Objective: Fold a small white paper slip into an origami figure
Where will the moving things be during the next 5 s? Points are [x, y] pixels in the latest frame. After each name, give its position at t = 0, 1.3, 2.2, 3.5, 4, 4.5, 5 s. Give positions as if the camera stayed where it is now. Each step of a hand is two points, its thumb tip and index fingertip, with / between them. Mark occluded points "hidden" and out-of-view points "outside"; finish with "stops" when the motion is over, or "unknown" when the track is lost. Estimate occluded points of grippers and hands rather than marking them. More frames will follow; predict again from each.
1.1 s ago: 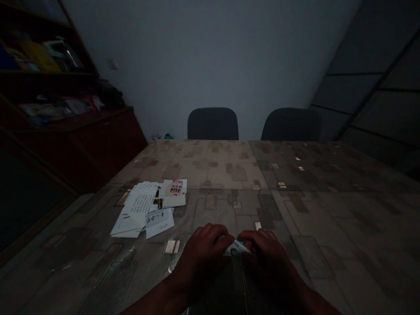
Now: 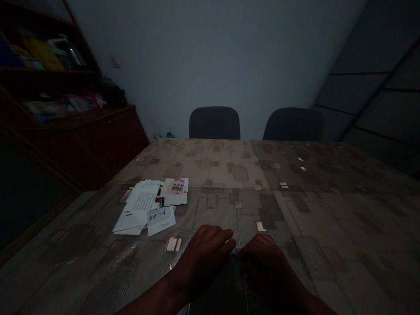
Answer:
small white paper slip: [237, 251] [234, 246] [237, 248] [235, 243] stops
left hand: [230, 250]/[235, 246] [224, 245]/[226, 248] [222, 261]/[225, 263] [238, 300]/[236, 254] [239, 299]/[236, 255] [240, 302]/[235, 255] [241, 297]/[238, 254]
right hand: [246, 256]/[244, 265] [254, 254]/[241, 258] [253, 255]/[247, 258] [245, 242]/[250, 250] [246, 242]/[249, 249] [247, 243]/[249, 246] [250, 241]/[253, 244]

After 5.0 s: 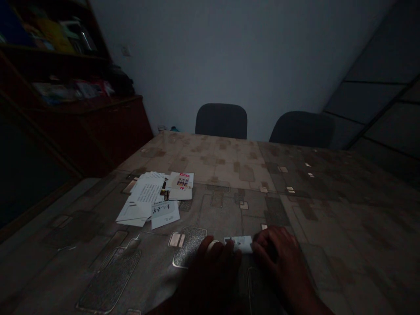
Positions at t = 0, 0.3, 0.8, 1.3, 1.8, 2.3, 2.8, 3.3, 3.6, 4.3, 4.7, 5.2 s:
left hand: [242, 299]/[241, 255] [242, 304]/[241, 256] [220, 303]/[226, 256] [222, 301]/[226, 255] [225, 300]/[227, 258] [230, 297]/[237, 257] [220, 291]/[224, 258] [224, 255]/[234, 236] [222, 252]/[230, 247] [224, 250]/[231, 247] [217, 255]/[229, 243] [220, 254]/[225, 257]
right hand: [254, 243]/[257, 247] [250, 248]/[250, 239] [255, 247]/[254, 238] [237, 248]/[240, 226] [256, 243]/[255, 224] [246, 248]/[247, 227] [254, 246]/[248, 229] [246, 254]/[243, 237] [248, 249]/[243, 245] [253, 246]/[248, 255] [255, 248]/[248, 255] [249, 253]/[243, 257]

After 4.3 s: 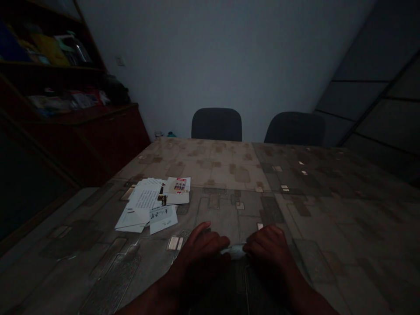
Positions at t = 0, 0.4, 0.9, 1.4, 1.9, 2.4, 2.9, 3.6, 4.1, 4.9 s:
small white paper slip: [235, 251] [232, 245] [233, 246] [236, 237] [243, 214] [235, 221] [240, 218] [238, 223] [239, 223] [235, 218]
left hand: [222, 251]/[228, 247] [216, 256]/[227, 243] [218, 255]/[224, 258] [223, 252]/[221, 240] [222, 223]/[227, 224] [238, 228]/[238, 229] [232, 220]/[232, 235] [237, 228]/[236, 231] [233, 221]/[233, 234] [227, 216]/[226, 214]
right hand: [250, 245]/[246, 254] [252, 247]/[245, 255] [246, 252]/[241, 256] [256, 241]/[248, 245] [257, 221]/[252, 216] [244, 227]/[241, 233] [251, 223]/[256, 235] [247, 222]/[251, 235] [249, 221]/[256, 236] [250, 226]/[250, 230]

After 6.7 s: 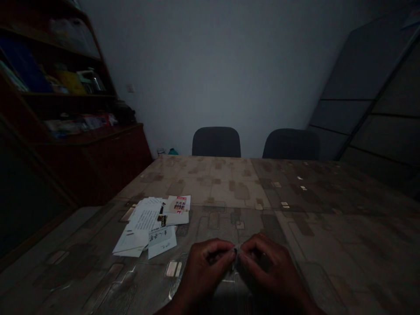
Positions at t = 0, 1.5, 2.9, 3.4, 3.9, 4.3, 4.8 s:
small white paper slip: [236, 256] [236, 255] [236, 257] [240, 263] [231, 257] [236, 257] [238, 276]
left hand: [232, 253]/[236, 257] [237, 257]/[231, 253] [234, 252]/[234, 262] [235, 256]/[237, 266] [228, 245]/[227, 254] [234, 250]/[231, 255] [230, 271]/[233, 269]
right hand: [243, 253]/[243, 260] [241, 251]/[243, 258] [240, 249]/[241, 257] [243, 246]/[246, 261] [246, 241]/[245, 251] [241, 247]/[242, 259] [239, 262]/[235, 261]

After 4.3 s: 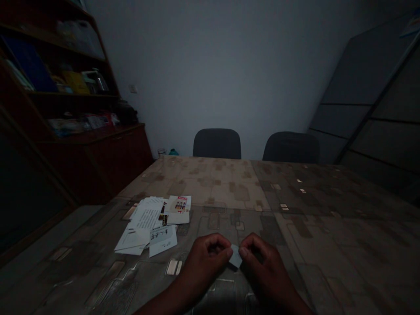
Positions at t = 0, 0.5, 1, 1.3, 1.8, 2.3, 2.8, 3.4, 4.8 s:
small white paper slip: [236, 256] [237, 276] [237, 275] [237, 276] [239, 270] [238, 273] [238, 275] [236, 273] [235, 273]
left hand: [234, 249]/[231, 255] [230, 270]/[232, 268] [226, 279]/[226, 281] [227, 276]/[223, 282] [224, 282]/[226, 283] [223, 284]/[226, 285] [221, 284]/[225, 290] [221, 276]/[239, 277] unknown
right hand: [241, 247]/[242, 259] [239, 262]/[235, 261] [240, 262]/[234, 259] [235, 263]/[233, 258] [235, 267]/[232, 256] [240, 256]/[239, 261] [237, 263]/[242, 268] [250, 275]/[245, 283] [238, 267]/[235, 258]

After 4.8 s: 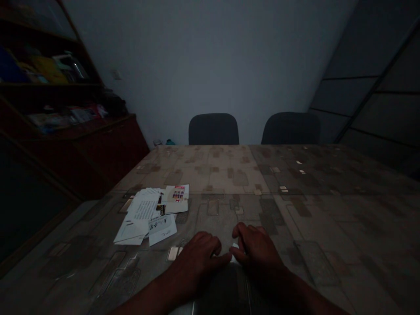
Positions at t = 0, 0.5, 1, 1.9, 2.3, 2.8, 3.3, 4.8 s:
small white paper slip: [235, 254] [237, 255] [237, 251] [225, 239] [229, 237] [228, 244] [230, 244] [234, 245]
right hand: [237, 248]/[235, 241] [239, 237]/[238, 242] [241, 255]/[237, 249] [250, 228]/[249, 237] [239, 238]/[235, 236] [234, 246]/[232, 240] [237, 246]/[234, 240] [241, 246]/[237, 245]

